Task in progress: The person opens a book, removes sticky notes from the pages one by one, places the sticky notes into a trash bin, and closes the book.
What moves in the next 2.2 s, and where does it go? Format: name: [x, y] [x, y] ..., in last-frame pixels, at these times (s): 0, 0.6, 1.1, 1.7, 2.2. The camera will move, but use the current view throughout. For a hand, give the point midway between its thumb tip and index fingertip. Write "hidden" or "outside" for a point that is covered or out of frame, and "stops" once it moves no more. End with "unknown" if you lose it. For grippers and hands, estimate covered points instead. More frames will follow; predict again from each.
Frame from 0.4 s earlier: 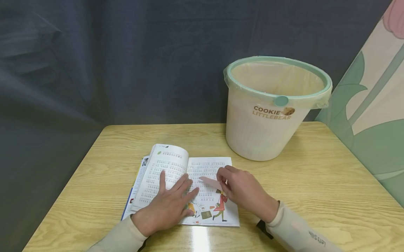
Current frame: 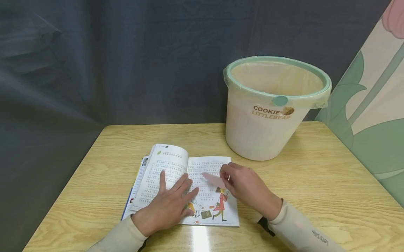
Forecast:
pink square sticky note: [214, 180] [218, 177] [221, 172] [223, 157] [234, 140]
right hand: [228, 180] [232, 177] [235, 173] [243, 162] [256, 146]

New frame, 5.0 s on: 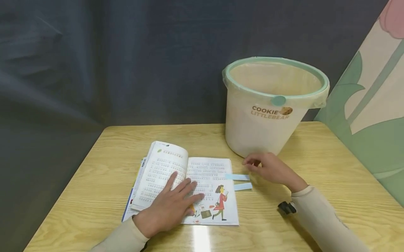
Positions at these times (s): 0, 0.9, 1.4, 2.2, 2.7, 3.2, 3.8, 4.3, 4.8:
light blue sticky strip: [237, 177] [236, 176] [232, 177] [231, 178] [230, 178] [229, 181] [227, 168] [229, 161] [236, 149]
right hand: [249, 166] [251, 178] [245, 179] [238, 184] [238, 186] [239, 179] [240, 168] [243, 162] [249, 154]

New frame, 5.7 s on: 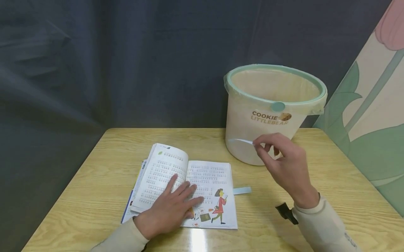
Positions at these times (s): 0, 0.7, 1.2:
light blue sticky strip: [242, 141] [276, 105] [294, 99]
right hand: [262, 145] [297, 109] [317, 99]

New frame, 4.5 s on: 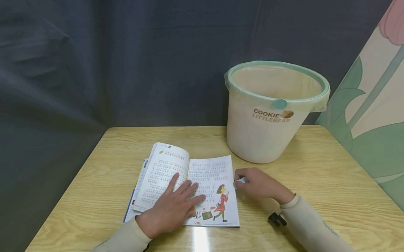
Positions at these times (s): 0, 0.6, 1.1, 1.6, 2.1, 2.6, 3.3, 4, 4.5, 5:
illustrated textbook: [187, 189] [187, 187] [188, 187] [197, 185] [201, 187] [200, 186] [199, 187] [200, 189] stops
light blue sticky strip: [241, 181] [240, 178] [242, 173] [247, 164] [239, 167] [224, 177] [234, 179] [262, 188] stops
left hand: [205, 204] [206, 202] [208, 201] [203, 194] [188, 191] [158, 161] [192, 189] [210, 209] [208, 209] [207, 210]
right hand: [243, 186] [242, 181] [242, 176] [247, 165] [244, 166] [229, 176] [239, 179] [245, 187] [244, 190] [235, 189]

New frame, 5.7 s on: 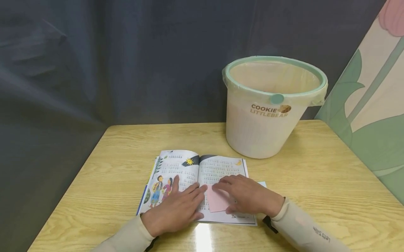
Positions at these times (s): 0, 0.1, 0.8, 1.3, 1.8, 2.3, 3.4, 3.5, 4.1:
pink square sticky note: [218, 198] [218, 198] [212, 189] [214, 187] [217, 185] [222, 181] [228, 171] [227, 171] [230, 149]
right hand: [225, 200] [224, 199] [223, 194] [230, 189] [232, 186] [235, 181] [240, 171] [240, 170] [246, 149]

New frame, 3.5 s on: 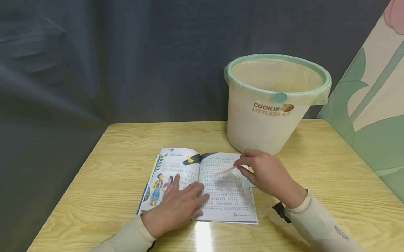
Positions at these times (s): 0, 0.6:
pink square sticky note: [229, 170] [231, 148]
right hand: [241, 169] [247, 148]

